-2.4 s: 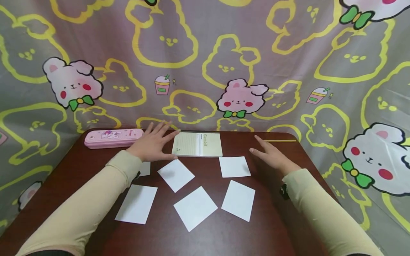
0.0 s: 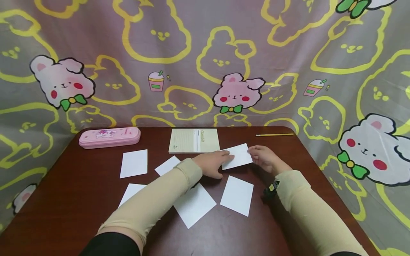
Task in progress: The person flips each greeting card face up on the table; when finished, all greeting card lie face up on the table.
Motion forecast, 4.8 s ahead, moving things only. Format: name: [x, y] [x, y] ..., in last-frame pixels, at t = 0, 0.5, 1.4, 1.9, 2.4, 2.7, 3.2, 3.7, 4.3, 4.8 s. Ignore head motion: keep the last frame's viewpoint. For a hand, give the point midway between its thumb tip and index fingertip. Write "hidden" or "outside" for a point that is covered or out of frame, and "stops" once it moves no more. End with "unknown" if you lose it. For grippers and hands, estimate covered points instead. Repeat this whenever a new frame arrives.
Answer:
greeting card with red calligraphy: [236, 156] [239, 151] [234, 148] [236, 153] [237, 159] stops
left hand: [228, 165] [225, 156] [221, 147] [222, 152] [224, 159] [225, 164] [224, 172] [233, 178] [231, 203] [232, 205]
right hand: [248, 152] [251, 146] [247, 149] [248, 155] [249, 161] [249, 162] [250, 163] [257, 176] [257, 184] [256, 182]

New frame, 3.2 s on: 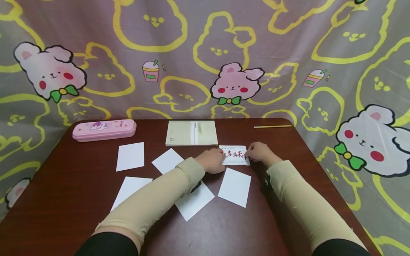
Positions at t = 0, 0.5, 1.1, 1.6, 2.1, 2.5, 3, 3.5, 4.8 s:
greeting card with red calligraphy: [234, 187] [234, 187] [237, 187] [237, 187] [239, 183] [243, 171] [237, 164] [237, 175] [240, 182]
left hand: [222, 165] [231, 171] [229, 196] [230, 198] [237, 193] [237, 181] [225, 163] [220, 169] [226, 180]
right hand: [247, 155] [255, 169] [255, 177] [254, 175] [252, 172] [251, 164] [252, 162] [252, 173] [252, 179]

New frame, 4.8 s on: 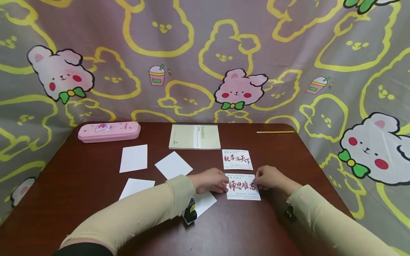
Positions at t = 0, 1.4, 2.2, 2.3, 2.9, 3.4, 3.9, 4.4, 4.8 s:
greeting card with red calligraphy: [243, 186] [232, 186] stops
sunflower greeting card: [174, 166] [178, 167] [181, 164] [181, 164] [180, 160] [181, 157] [182, 153] [182, 152] [182, 159]
left hand: [229, 184] [173, 170] [177, 174] [177, 175] [174, 169] [174, 162] [167, 156] [165, 150] [168, 148]
right hand: [255, 184] [197, 160] [196, 159] [195, 158] [192, 156] [191, 159] [194, 154] stops

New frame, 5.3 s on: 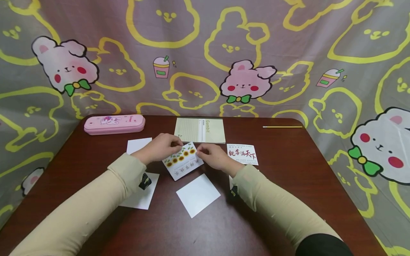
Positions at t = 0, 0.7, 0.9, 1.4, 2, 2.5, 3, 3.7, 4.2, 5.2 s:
sunflower greeting card: [183, 161] [188, 134] [191, 136] [192, 149] [200, 156] [204, 155] stops
pink carnation greeting card: [198, 195] [198, 195] [198, 195] [198, 195] [198, 195] [198, 195] [198, 195] [198, 195] [204, 193] [204, 188]
left hand: [181, 147] [174, 134] [173, 134] [177, 144] [185, 153] [191, 156] [193, 156] [204, 187] [200, 205] [202, 196]
right hand: [196, 153] [200, 149] [203, 148] [209, 150] [215, 152] [219, 151] [220, 152] [214, 171] [212, 175] [208, 176]

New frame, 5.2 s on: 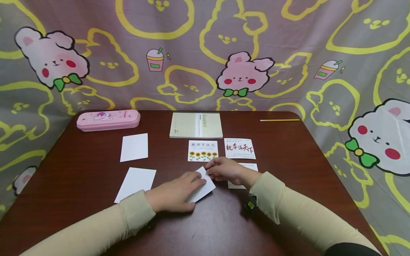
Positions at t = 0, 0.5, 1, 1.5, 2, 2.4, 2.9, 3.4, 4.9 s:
pink carnation greeting card: [201, 184] [201, 177] [195, 160] [194, 166] [197, 165] [200, 176] [202, 176] [194, 180] [194, 180]
left hand: [199, 192] [197, 187] [185, 157] [182, 154] [180, 163] [185, 172] [186, 175] [182, 168] [146, 152]
right hand: [206, 172] [208, 164] [211, 158] [209, 163] [214, 164] [217, 177] [218, 176] [213, 170] [153, 143]

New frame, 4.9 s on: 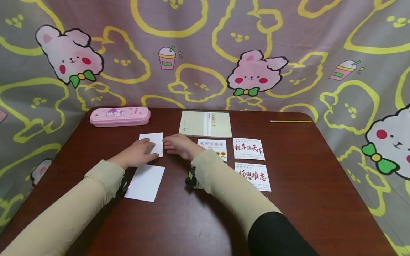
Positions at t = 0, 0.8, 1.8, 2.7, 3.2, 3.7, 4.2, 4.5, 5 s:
red blossom greeting card: [152, 144] [157, 145] [155, 130] [167, 140] [173, 148] stops
left hand: [155, 150] [161, 151] [145, 129] [151, 135] [159, 144] [162, 147] [162, 146] [161, 155] [150, 185]
right hand: [163, 140] [166, 139] [171, 129] [182, 139] [188, 148] [188, 149] [186, 148] [173, 158] [165, 168]

